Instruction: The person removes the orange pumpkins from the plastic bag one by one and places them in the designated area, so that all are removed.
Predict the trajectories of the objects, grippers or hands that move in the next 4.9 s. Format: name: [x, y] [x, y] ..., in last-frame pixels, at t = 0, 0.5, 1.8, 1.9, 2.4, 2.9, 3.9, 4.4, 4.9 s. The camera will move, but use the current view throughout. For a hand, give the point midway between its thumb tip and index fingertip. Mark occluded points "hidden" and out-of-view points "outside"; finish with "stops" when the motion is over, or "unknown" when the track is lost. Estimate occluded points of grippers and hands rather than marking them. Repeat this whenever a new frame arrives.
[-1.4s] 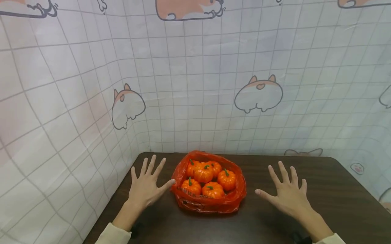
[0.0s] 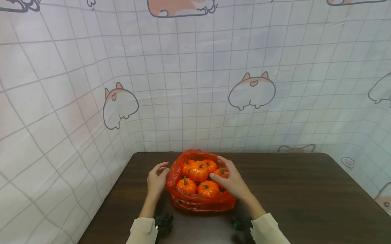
small orange pumpkin: [199, 171] [199, 171] [199, 171] [199, 171] [202, 167] [207, 164] [226, 160] [235, 158] [240, 157]
left hand: [169, 164] [170, 166] [171, 170] [171, 170] stops
right hand: [212, 164] [205, 161] [200, 167] [201, 167] [203, 162] [208, 160] [226, 156] [235, 155] [241, 154]

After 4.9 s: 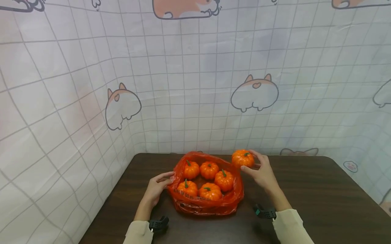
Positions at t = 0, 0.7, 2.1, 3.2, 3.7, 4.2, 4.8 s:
small orange pumpkin: [243, 160] [250, 161] [251, 170] stops
right hand: [243, 157] [250, 158] [251, 168] [250, 166] [250, 166] [250, 166] [254, 166]

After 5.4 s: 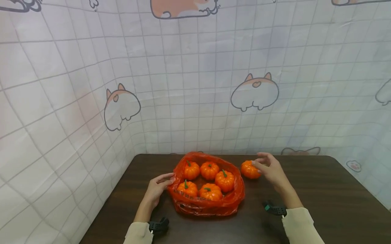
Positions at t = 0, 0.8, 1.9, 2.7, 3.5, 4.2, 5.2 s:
small orange pumpkin: [225, 181] [225, 181] [225, 180] [225, 179] [232, 172] [243, 165] [266, 160]
right hand: [252, 155] [228, 167] [225, 175] [226, 174] [231, 168] [242, 162] [263, 157]

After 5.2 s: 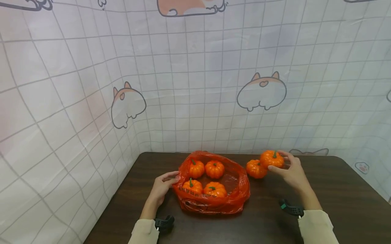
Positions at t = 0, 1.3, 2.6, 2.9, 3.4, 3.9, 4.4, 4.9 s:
small orange pumpkin: [272, 161] [279, 170] [278, 170] stops
right hand: [269, 158] [277, 166] [275, 165] [273, 165] [273, 165] [274, 166] [278, 164] [267, 154]

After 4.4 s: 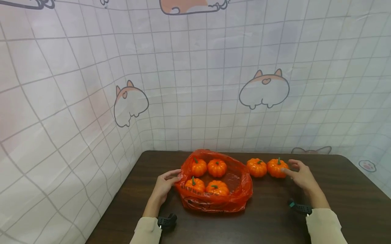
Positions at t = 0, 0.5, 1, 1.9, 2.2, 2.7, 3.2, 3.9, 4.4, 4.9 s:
small orange pumpkin: [217, 189] [217, 189] [217, 189] [217, 189] [217, 189] [217, 189] [217, 189] [221, 184] [224, 181] [227, 178]
right hand: [281, 163] [270, 152] [244, 157] [220, 179] [219, 183] [218, 186] [219, 185] [221, 179] [224, 176] [227, 172]

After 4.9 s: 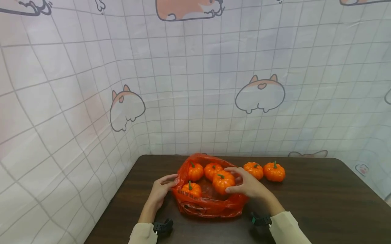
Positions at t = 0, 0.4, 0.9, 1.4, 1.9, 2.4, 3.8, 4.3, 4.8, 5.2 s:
small orange pumpkin: [224, 182] [227, 179] [232, 175] [237, 172] [243, 170] [251, 167] [279, 162] [289, 164] [294, 166] [297, 168]
right hand: [224, 176] [227, 174] [232, 171] [237, 168] [243, 166] [251, 164] [278, 158] [287, 159] [293, 162] [295, 164]

